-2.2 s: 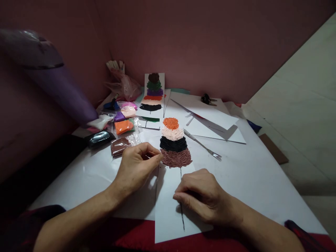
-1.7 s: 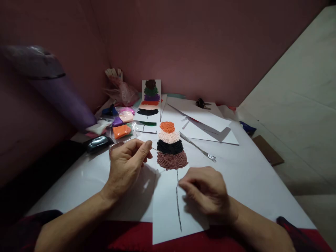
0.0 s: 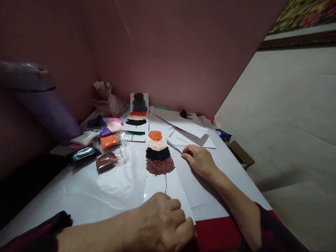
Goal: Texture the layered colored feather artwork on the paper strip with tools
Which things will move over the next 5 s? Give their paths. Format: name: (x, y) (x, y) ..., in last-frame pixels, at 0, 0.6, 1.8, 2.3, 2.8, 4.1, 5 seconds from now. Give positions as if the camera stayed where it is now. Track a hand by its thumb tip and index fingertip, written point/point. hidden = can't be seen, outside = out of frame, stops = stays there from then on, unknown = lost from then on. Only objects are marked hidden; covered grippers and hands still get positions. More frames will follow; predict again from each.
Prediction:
metal fork with striped white handle: (180, 150) (182, 141) (138, 146) (138, 154) (140, 154) (134, 150) (137, 153)
thin toothpick: hidden (191, 226) (181, 141) stops
left hand: (187, 224)/(180, 240) (190, 210)/(181, 220) (151, 154)/(144, 162) (150, 158)/(145, 167) (152, 160)/(147, 167) (143, 156)/(140, 162) (146, 157)/(142, 167)
right hand: (184, 153)/(184, 155) (186, 150)/(185, 151) (170, 178)/(164, 178) (163, 196)/(162, 204) stops

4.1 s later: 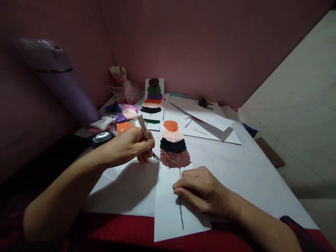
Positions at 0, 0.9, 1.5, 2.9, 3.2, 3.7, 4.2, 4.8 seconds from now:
metal fork with striped white handle: (147, 137) (150, 141) (153, 141) (148, 139) (152, 141) (151, 139) (154, 139) (159, 147)
left hand: (157, 145)/(153, 151) (160, 146)/(155, 156) (162, 147)/(158, 157) (158, 146)/(154, 154) (162, 148)/(158, 157) (163, 145)/(159, 155) (168, 145)/(160, 157) (171, 151)/(164, 162)
right hand: (177, 189)/(176, 196) (178, 189)/(176, 197) (177, 190)/(176, 196) (177, 189)/(176, 196) (178, 189)/(176, 196) (177, 190)/(177, 197) (176, 191)/(184, 201) (177, 191)/(188, 201)

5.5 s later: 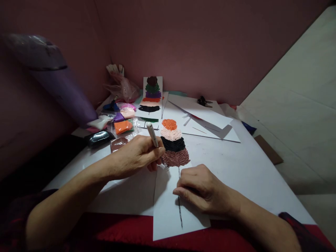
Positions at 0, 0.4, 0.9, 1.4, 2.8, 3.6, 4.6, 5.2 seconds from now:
metal fork with striped white handle: (156, 144) (153, 141) (152, 137) (157, 141) (155, 140) (151, 137) stops
left hand: (168, 149)/(162, 160) (166, 148)/(160, 160) (165, 140)/(161, 151) (167, 143)/(165, 153) (164, 143)/(160, 153) (160, 140)/(157, 148) stops

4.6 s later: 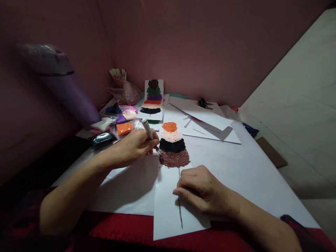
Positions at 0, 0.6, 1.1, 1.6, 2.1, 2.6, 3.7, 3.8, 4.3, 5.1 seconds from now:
metal fork with striped white handle: (152, 139) (152, 138) (152, 139) (153, 140) (151, 139) (145, 135) (143, 141) stops

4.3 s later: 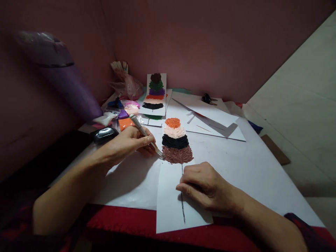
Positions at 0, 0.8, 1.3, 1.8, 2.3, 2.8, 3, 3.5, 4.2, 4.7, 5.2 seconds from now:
metal fork with striped white handle: (146, 137) (146, 136) (141, 128) (147, 132) (147, 132) (143, 128) (147, 131) (149, 134) (144, 131) (151, 136) (165, 148)
left hand: (161, 139)/(154, 143) (161, 138)/(154, 144) (154, 128)/(151, 135) (160, 132)/(154, 137) (157, 132)/(155, 138) (155, 128)/(153, 133) (157, 132)/(155, 137) (157, 135)/(157, 140) (153, 132)/(156, 136) (157, 136)/(158, 141) (173, 149)/(177, 155)
right hand: (179, 186)/(185, 195) (179, 186)/(186, 195) (179, 186)/(187, 196) (178, 185)/(185, 196) (179, 186)/(186, 195) (179, 185)/(186, 195) (179, 185)/(186, 194) (179, 186)/(186, 195) (178, 186)/(188, 196) (179, 186)/(186, 195) (191, 163)/(185, 156)

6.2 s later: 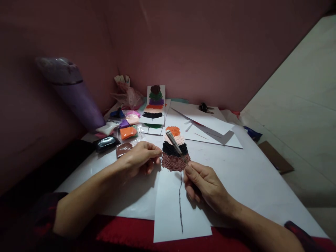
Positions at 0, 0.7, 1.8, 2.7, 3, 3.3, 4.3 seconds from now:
metal fork with striped white handle: (182, 156) (182, 157) (190, 154) (197, 150) (196, 149) (196, 149) (226, 139)
left hand: (165, 152)/(162, 158) (166, 149)/(163, 157) (160, 141)/(156, 142) (167, 163)/(166, 162) (169, 162)/(170, 166) (162, 158)/(164, 160) (167, 159)/(168, 161)
right hand: (183, 165)/(186, 182) (184, 165)/(186, 182) (190, 162)/(189, 177) (198, 158)/(193, 172) (197, 158)/(193, 172) (197, 158)/(193, 171) (221, 150)/(208, 154)

